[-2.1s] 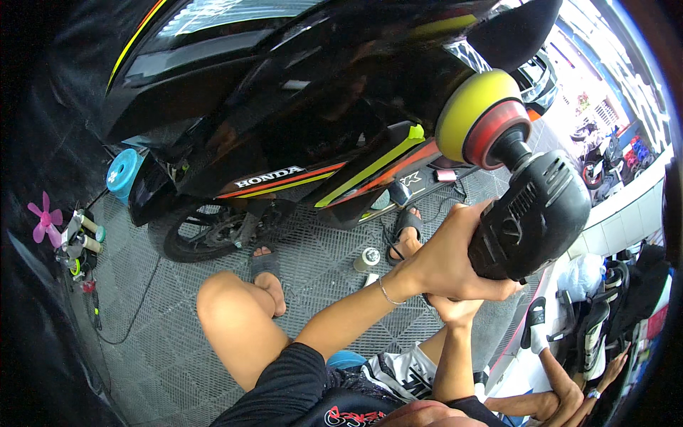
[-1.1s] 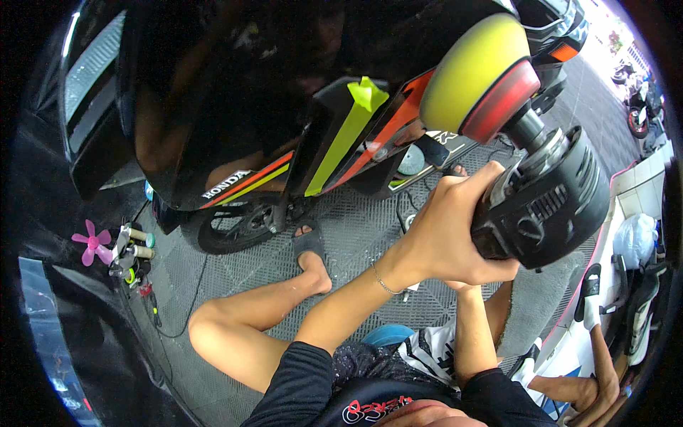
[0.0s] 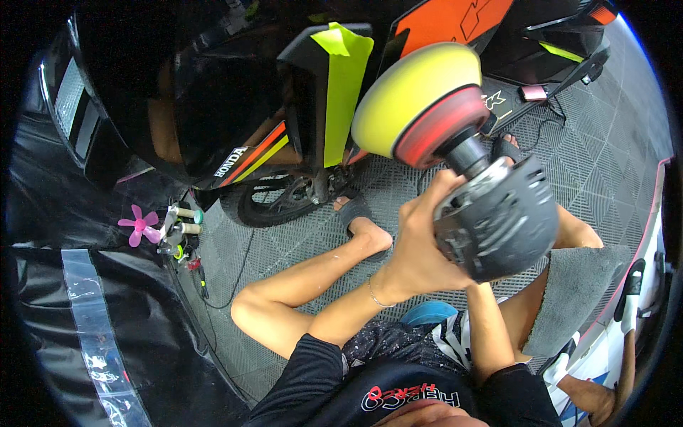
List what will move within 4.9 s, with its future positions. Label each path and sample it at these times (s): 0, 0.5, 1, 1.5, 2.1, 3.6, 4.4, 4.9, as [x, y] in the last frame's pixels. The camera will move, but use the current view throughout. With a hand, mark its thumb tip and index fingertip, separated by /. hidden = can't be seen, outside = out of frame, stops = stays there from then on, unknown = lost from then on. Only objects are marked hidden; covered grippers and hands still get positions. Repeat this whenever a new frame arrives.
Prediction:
black rotary polisher with yellow foam pad: [486, 197] [403, 212] [407, 205] [415, 205] [400, 209] [373, 213] [383, 222] [385, 211]
left hand: [487, 259]/[472, 180] [428, 249]/[415, 204] [419, 234]/[414, 190] [434, 240]/[420, 187] [419, 235]/[406, 193] [390, 221]/[385, 198] [399, 225]/[391, 195] [404, 232]/[395, 201]
right hand: [438, 264]/[452, 212] [396, 238]/[401, 211] [385, 237]/[391, 204] [384, 240]/[386, 218] [389, 237]/[390, 201] [366, 226]/[369, 199] [376, 233]/[378, 197] [378, 234]/[381, 200]

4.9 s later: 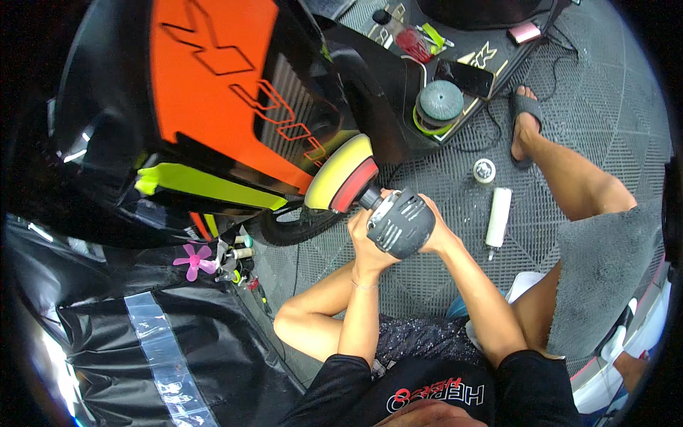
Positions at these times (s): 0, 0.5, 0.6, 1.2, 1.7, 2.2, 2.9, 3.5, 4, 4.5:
black rotary polisher with yellow foam pad: [388, 213] [425, 179] [409, 196] [418, 186] [388, 210] [386, 221] [393, 216] [403, 219] [387, 223] [437, 180]
left hand: [411, 231]/[394, 202] [453, 240]/[418, 175] [437, 239]/[404, 185] [455, 239]/[412, 173] [422, 237]/[391, 203] [423, 241]/[388, 198] [425, 241]/[394, 196] [424, 247]/[391, 204] [412, 237]/[393, 203] [461, 274]/[432, 182]
right hand: [388, 237]/[385, 201] [410, 246]/[411, 201] [399, 245]/[404, 210] [404, 236]/[400, 194] [395, 250]/[393, 215] [395, 256]/[391, 211] [396, 255]/[394, 212] [397, 251]/[404, 225] [389, 245]/[382, 204] [432, 235]/[434, 206]

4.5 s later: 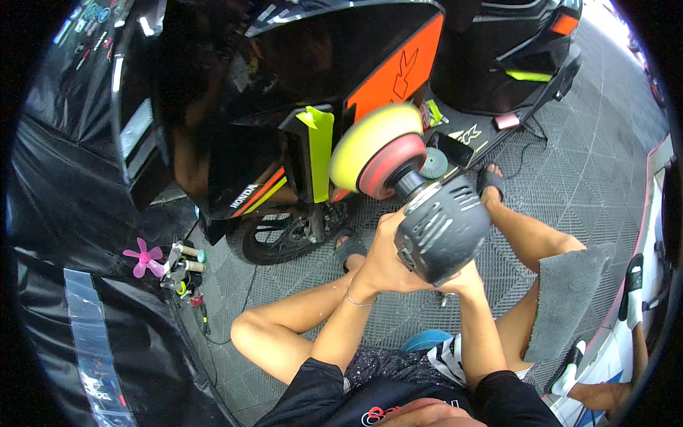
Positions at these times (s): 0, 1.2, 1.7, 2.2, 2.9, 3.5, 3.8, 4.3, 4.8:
black rotary polisher with yellow foam pad: [433, 213] [593, 96] [575, 106] [586, 110] [581, 117] [605, 25] hidden hidden hidden
left hand: [450, 279]/[439, 206] [592, 341]/[604, 149] [580, 334]/[588, 340] [595, 316]/[594, 160] [575, 326]/[582, 176] unknown
right hand: [416, 261]/[419, 239] [541, 309]/[564, 256] [543, 332]/[576, 246] [511, 327]/[554, 241] [493, 329]/[534, 253] [625, 330]/[639, 219] unknown

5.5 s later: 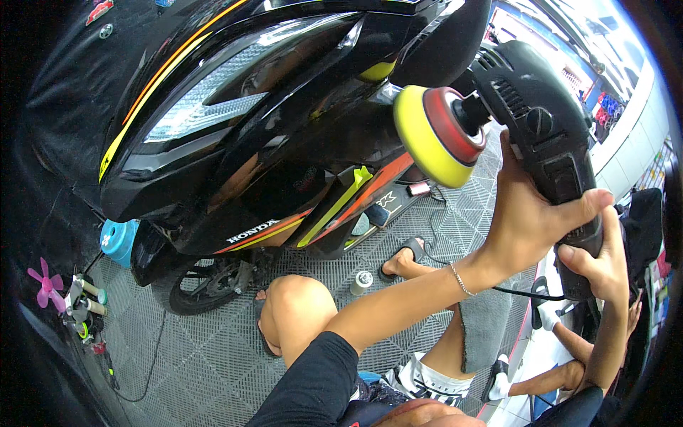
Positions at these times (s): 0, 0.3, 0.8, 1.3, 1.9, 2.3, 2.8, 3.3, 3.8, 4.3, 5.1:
black rotary polisher with yellow foam pad: [534, 128] [541, 130] [538, 133] [521, 184] [494, 169] [451, 202] [431, 214] [389, 260] [396, 257] [456, 201] [366, 245]
left hand: [600, 202]/[555, 140] [600, 196]/[557, 145] [595, 199]/[552, 147] [558, 223]/[527, 199] [537, 226]/[524, 198] [493, 245]/[469, 210] [469, 260]/[435, 214] [424, 295]/[393, 265] [434, 293]/[397, 257] [500, 266]/[462, 211] [406, 333]/[387, 267]
right hand: [564, 255]/[576, 194] [564, 250]/[570, 198] [555, 246]/[560, 198] [533, 269]/[525, 247] [516, 259]/[514, 223] [464, 285]/[453, 248] [443, 297]/[422, 258] [403, 332]/[383, 305] [399, 330]/[388, 308] [427, 305]/[455, 261] [402, 368]/[384, 310]

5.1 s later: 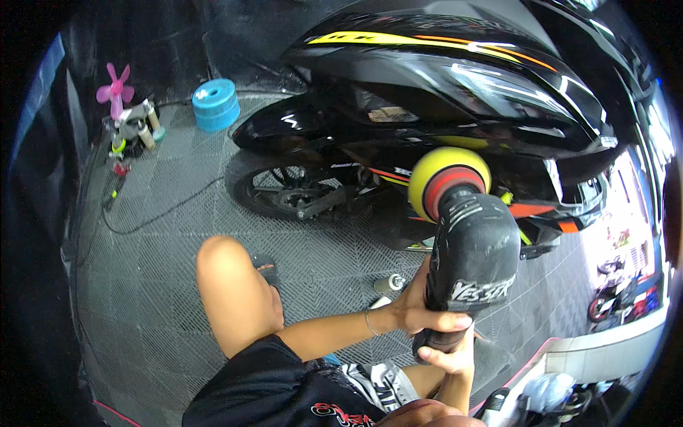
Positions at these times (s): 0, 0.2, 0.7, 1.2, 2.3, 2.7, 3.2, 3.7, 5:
black rotary polisher with yellow foam pad: [470, 243] [443, 249] [324, 225] [388, 243] [464, 273] [395, 260] [315, 251] [341, 262] [322, 245]
left hand: [459, 320]/[473, 267] [427, 332]/[451, 274] [314, 286]/[379, 247] [392, 333]/[444, 275] [426, 332]/[449, 257] [388, 303]/[395, 240] [369, 293]/[370, 240] [394, 302]/[394, 253] [368, 301]/[379, 248]
right hand: [421, 353]/[437, 301] [395, 356]/[414, 306] [347, 345]/[381, 304] [382, 350]/[411, 306] [389, 318]/[401, 272] [370, 304]/[387, 254] [349, 286]/[363, 259] [366, 294]/[374, 265] [351, 302]/[371, 273]

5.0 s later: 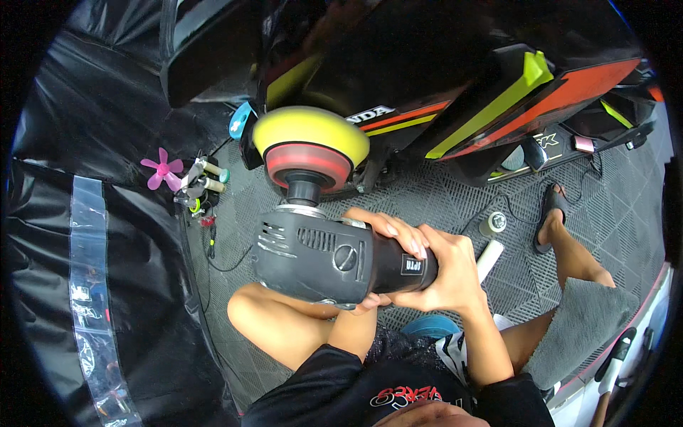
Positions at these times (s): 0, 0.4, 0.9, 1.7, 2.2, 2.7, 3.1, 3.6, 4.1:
black rotary polisher with yellow foam pad: [320, 248] [356, 247] [382, 236] [406, 215] [337, 206] [403, 212] [335, 232] [486, 191] [311, 231]
left hand: [376, 308]/[383, 231] [443, 333]/[431, 235] [445, 296]/[425, 212] [424, 340]/[441, 246] [358, 304]/[369, 249] [389, 326]/[404, 248] [356, 344]/[408, 242] [497, 347]/[505, 290] [350, 313]/[358, 225]
right hand: [395, 292]/[415, 249] [418, 320]/[428, 264] [433, 292]/[413, 219] [419, 329]/[444, 264] [367, 339]/[405, 263] [396, 343]/[428, 272] [401, 370]/[446, 282] [449, 364]/[499, 279] [369, 327]/[383, 257]

